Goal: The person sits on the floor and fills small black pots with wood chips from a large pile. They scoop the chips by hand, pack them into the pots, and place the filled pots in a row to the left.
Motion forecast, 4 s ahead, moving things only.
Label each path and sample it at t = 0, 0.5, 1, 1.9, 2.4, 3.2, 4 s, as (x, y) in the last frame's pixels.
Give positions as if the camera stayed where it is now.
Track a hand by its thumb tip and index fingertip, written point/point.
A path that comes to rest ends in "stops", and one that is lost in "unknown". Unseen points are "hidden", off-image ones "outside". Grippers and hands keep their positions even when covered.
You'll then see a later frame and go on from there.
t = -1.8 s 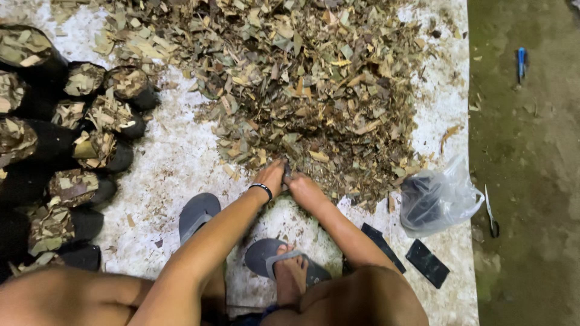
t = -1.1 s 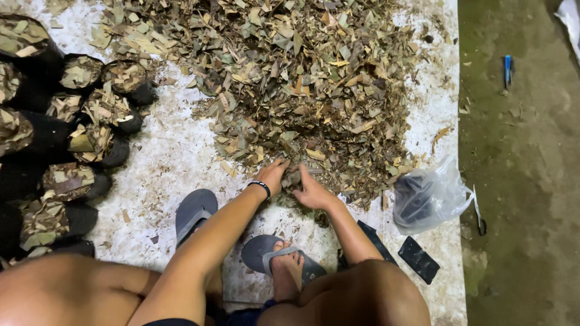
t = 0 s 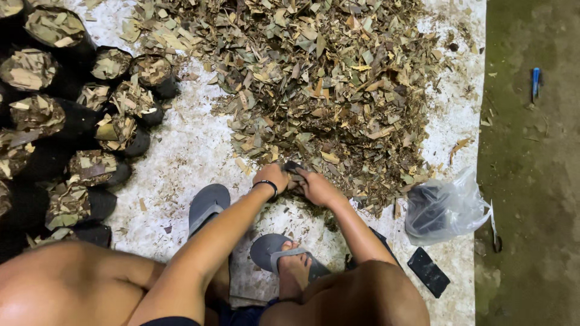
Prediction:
small black plastic pot: (293, 177) (291, 175) (295, 177) (288, 187) stops
left hand: (286, 174)/(278, 174) (284, 171)/(280, 171) (285, 175)/(283, 168) (280, 181)/(274, 180) (280, 184)/(277, 184) (278, 181)/(274, 181) (273, 179)/(270, 180)
right hand: (303, 183)/(297, 168) (305, 191)/(289, 174) (296, 207)/(287, 184) (306, 199)/(295, 186) (290, 221)/(287, 194) (294, 199)/(284, 180) (277, 208)/(280, 177)

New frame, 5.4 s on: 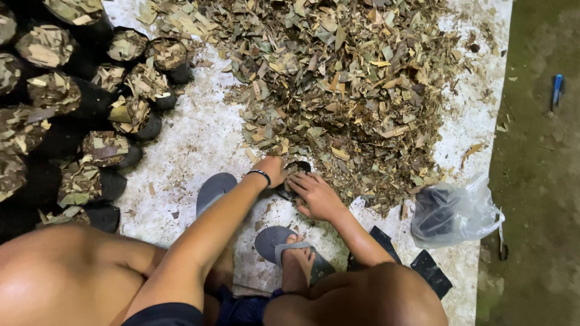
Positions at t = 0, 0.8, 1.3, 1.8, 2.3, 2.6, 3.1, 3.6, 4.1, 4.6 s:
small black plastic pot: (293, 178) (294, 181) (300, 184) (294, 186) (296, 183) (301, 180) (302, 183) (304, 186) (301, 189) (307, 182)
left hand: (285, 172)/(280, 169) (288, 174)/(281, 157) (295, 171)/(292, 157) (289, 172)/(289, 172) (290, 166)/(290, 164) (299, 173)/(284, 170) (289, 171)/(288, 164) (299, 177)/(292, 158) (293, 195)/(285, 187) (296, 185)/(292, 173)
right hand: (298, 203)/(290, 181) (289, 207)/(289, 182) (308, 197)/(312, 183) (288, 212)/(291, 184) (287, 212)/(293, 184) (315, 185)/(318, 173) (320, 181)/(320, 177) (327, 197)/(338, 182) (330, 186)/(331, 137) (340, 189)/(329, 177)

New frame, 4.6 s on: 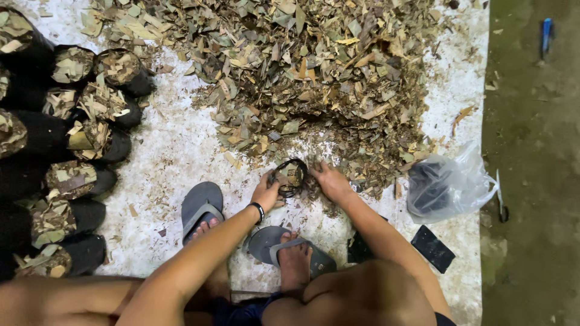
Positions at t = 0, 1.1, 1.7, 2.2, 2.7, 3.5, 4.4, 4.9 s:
small black plastic pot: (289, 177) (280, 179) (281, 162) (263, 157) (269, 163) (282, 170) (283, 174) (281, 177)
handful of wood chips: hidden hidden hidden hidden hidden (311, 134) (307, 154) (280, 170)
left hand: (277, 182)/(272, 170) (275, 170)/(267, 160) (264, 152)/(268, 144) (247, 146)/(249, 138) (251, 148)/(254, 143) (270, 166)/(268, 160) (270, 174)/(277, 157) (270, 173)/(275, 161)
right hand: (324, 179)/(311, 168) (315, 179)/(327, 156) (299, 181)/(317, 172) (284, 224)/(279, 196) (283, 201)/(279, 179) (316, 153)/(300, 138) (295, 160)/(307, 148) (292, 195)/(280, 170)

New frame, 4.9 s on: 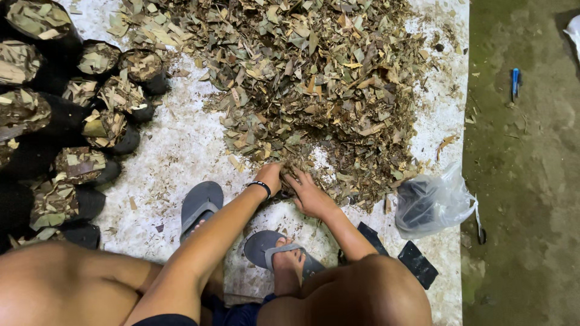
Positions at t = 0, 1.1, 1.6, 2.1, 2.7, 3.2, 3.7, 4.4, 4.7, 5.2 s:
left hand: (278, 178)/(283, 167) (283, 178)/(293, 165) (278, 177)/(289, 162) (283, 185)/(292, 172) (292, 170)/(285, 157) (285, 178)/(274, 182) (293, 171)/(298, 166) (294, 167)/(295, 165) (276, 180)/(280, 174) (284, 179)/(285, 172)
right hand: (299, 199)/(289, 174) (296, 193)/(290, 186) (299, 192)/(286, 177) (296, 192)/(292, 190) (310, 200)/(309, 190) (305, 196)/(308, 176) (289, 203)/(298, 179) (293, 192)/(297, 180) (303, 192)/(299, 181) (294, 202)/(291, 179)

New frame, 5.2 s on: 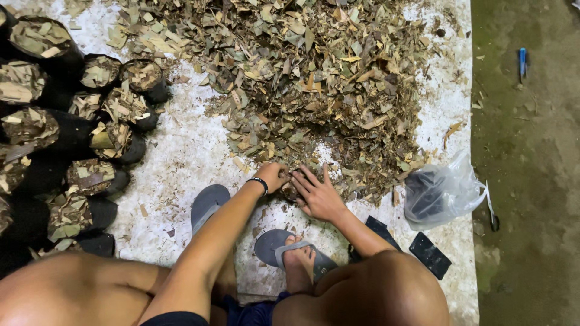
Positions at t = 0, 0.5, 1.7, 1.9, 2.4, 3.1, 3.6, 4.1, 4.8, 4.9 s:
left hand: (287, 178)/(287, 171) (288, 177)/(289, 174) (291, 175)/(288, 168) (290, 172)/(288, 167) (288, 174)/(294, 170) (293, 168)/(296, 165) (296, 169)/(298, 166) (291, 173)/(288, 167) (291, 169)/(296, 166) (294, 169)/(302, 163)
right hand: (298, 200)/(294, 178) (295, 207)/(296, 179) (294, 206)/(295, 174) (289, 208)/(296, 172) (284, 209)/(296, 176) (295, 208)/(296, 180) (286, 200)/(296, 176) (296, 204)/(305, 175) (291, 201)/(300, 168) (289, 200)/(302, 170)

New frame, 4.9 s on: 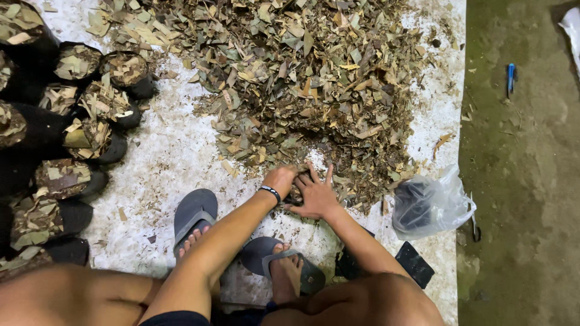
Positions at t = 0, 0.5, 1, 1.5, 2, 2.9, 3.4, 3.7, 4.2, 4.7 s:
left hand: (289, 176)/(297, 169) (291, 173)/(289, 169) (289, 168)/(291, 165) (285, 177)/(292, 170) (287, 172)/(286, 168) (285, 180)/(288, 173) (289, 181)/(282, 176) (290, 186)/(281, 179) (285, 183)/(280, 178) (289, 181)/(290, 179)
right hand: (285, 208)/(297, 177) (306, 194)/(307, 179) (300, 203)/(300, 177) (284, 206)/(295, 178) (292, 209)/(299, 176) (276, 212)/(289, 181) (291, 201)/(299, 179) (301, 209)/(306, 182) (294, 225)/(286, 189) (293, 218)/(291, 185)

